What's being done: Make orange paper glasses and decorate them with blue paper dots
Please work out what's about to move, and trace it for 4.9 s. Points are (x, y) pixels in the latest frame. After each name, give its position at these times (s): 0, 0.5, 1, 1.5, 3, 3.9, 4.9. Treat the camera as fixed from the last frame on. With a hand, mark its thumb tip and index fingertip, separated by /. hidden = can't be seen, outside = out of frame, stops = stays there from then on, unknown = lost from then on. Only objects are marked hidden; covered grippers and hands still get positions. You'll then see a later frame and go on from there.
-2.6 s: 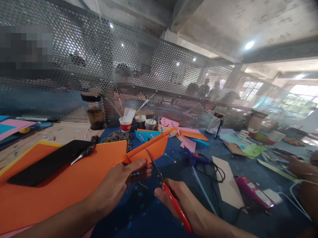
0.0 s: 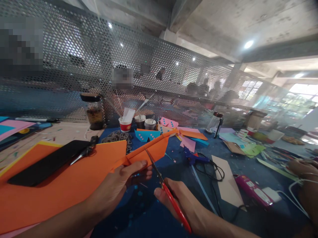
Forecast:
orange paper glasses: (146, 152) (146, 152) (146, 152) (146, 152) (142, 145) stops
left hand: (149, 161)/(150, 167) (150, 160)/(151, 167) (151, 160)/(151, 167) (150, 161)/(150, 167) (146, 153)/(145, 156) stops

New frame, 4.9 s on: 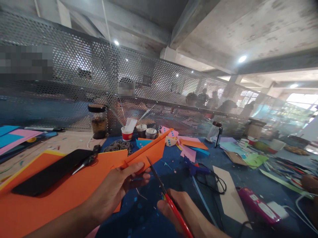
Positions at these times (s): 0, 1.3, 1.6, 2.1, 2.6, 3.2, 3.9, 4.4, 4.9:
orange paper glasses: (145, 155) (146, 156) (146, 156) (145, 156) (145, 156) (145, 156) (141, 152) (142, 155) (141, 166)
red-handled scissors: (166, 196) (166, 196) (166, 197) (167, 197) (167, 197) (167, 197) (168, 194) (200, 153) (191, 143)
left hand: (146, 163)/(147, 166) (141, 163)/(143, 163) (142, 163)/(143, 162) (142, 163)/(143, 162) (142, 164)/(143, 162) (142, 163)/(142, 164) (138, 161)/(141, 160) (139, 164)/(140, 163) (139, 178)/(138, 175)
right hand: (153, 203)/(170, 213) (155, 205)/(169, 210) (155, 204)/(170, 211) (155, 204)/(169, 211) (157, 204)/(170, 211) (155, 204)/(170, 211) (159, 206)/(173, 212) (197, 159)/(204, 162) (194, 148)/(196, 145)

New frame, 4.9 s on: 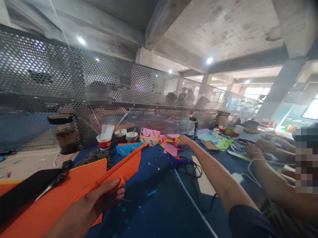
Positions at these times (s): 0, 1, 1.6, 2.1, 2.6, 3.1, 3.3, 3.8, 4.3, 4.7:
orange paper glasses: (121, 171) (110, 223) (111, 219) (109, 220) (108, 222) (110, 219) (112, 219) (118, 222) (118, 235) (117, 236)
red-handled scissors: (172, 140) (177, 145) stops
left hand: (119, 184)/(119, 181) outside/(111, 237) (110, 233)/(110, 231) (109, 236)/(110, 229) (108, 237)/(106, 224) (110, 232)/(104, 235) (110, 237)/(106, 237) (113, 236)/(112, 227) (95, 231)/(91, 208) outside
right hand: (175, 144)/(177, 141) (127, 233)/(124, 234) (127, 237)/(129, 228) (176, 194)/(172, 194) (124, 217)/(138, 205) (132, 223)/(129, 224) outside/(122, 236) (124, 233)/(127, 231) (127, 237)/(130, 235) outside

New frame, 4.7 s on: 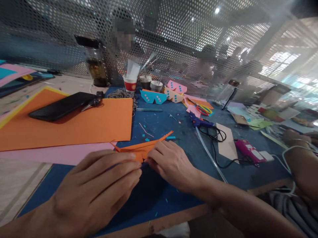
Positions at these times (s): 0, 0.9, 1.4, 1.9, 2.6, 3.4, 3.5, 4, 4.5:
left hand: (134, 172)/(143, 175) (134, 173)/(143, 167) (132, 176)/(143, 170) (134, 171)/(141, 169) (134, 174)/(140, 170) (136, 172)/(142, 168) stops
right hand: (147, 157)/(151, 160) (149, 156)/(149, 160) (143, 160)/(148, 161) (146, 157)/(149, 162) (152, 155)/(151, 160) stops

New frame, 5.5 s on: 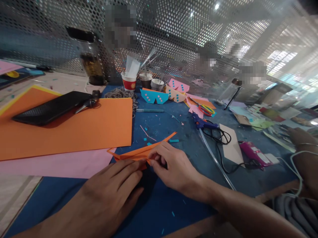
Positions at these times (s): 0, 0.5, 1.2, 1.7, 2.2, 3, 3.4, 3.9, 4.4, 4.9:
left hand: (140, 182)/(146, 174) (139, 183)/(148, 171) (141, 182)/(149, 170) (142, 182)/(150, 167) (142, 182)/(150, 169) (141, 182)/(149, 171) (141, 181)/(149, 167) (139, 184)/(150, 171) (139, 183)/(151, 170) (141, 182)/(151, 167)
right hand: (154, 161)/(150, 161) (153, 160)/(147, 162) (154, 155)/(152, 158) (153, 159)/(155, 164) (154, 159)/(156, 164) (154, 161)/(155, 164) (154, 162)/(156, 164) (153, 162)/(156, 163) (153, 162)/(155, 162) (156, 161)/(153, 161)

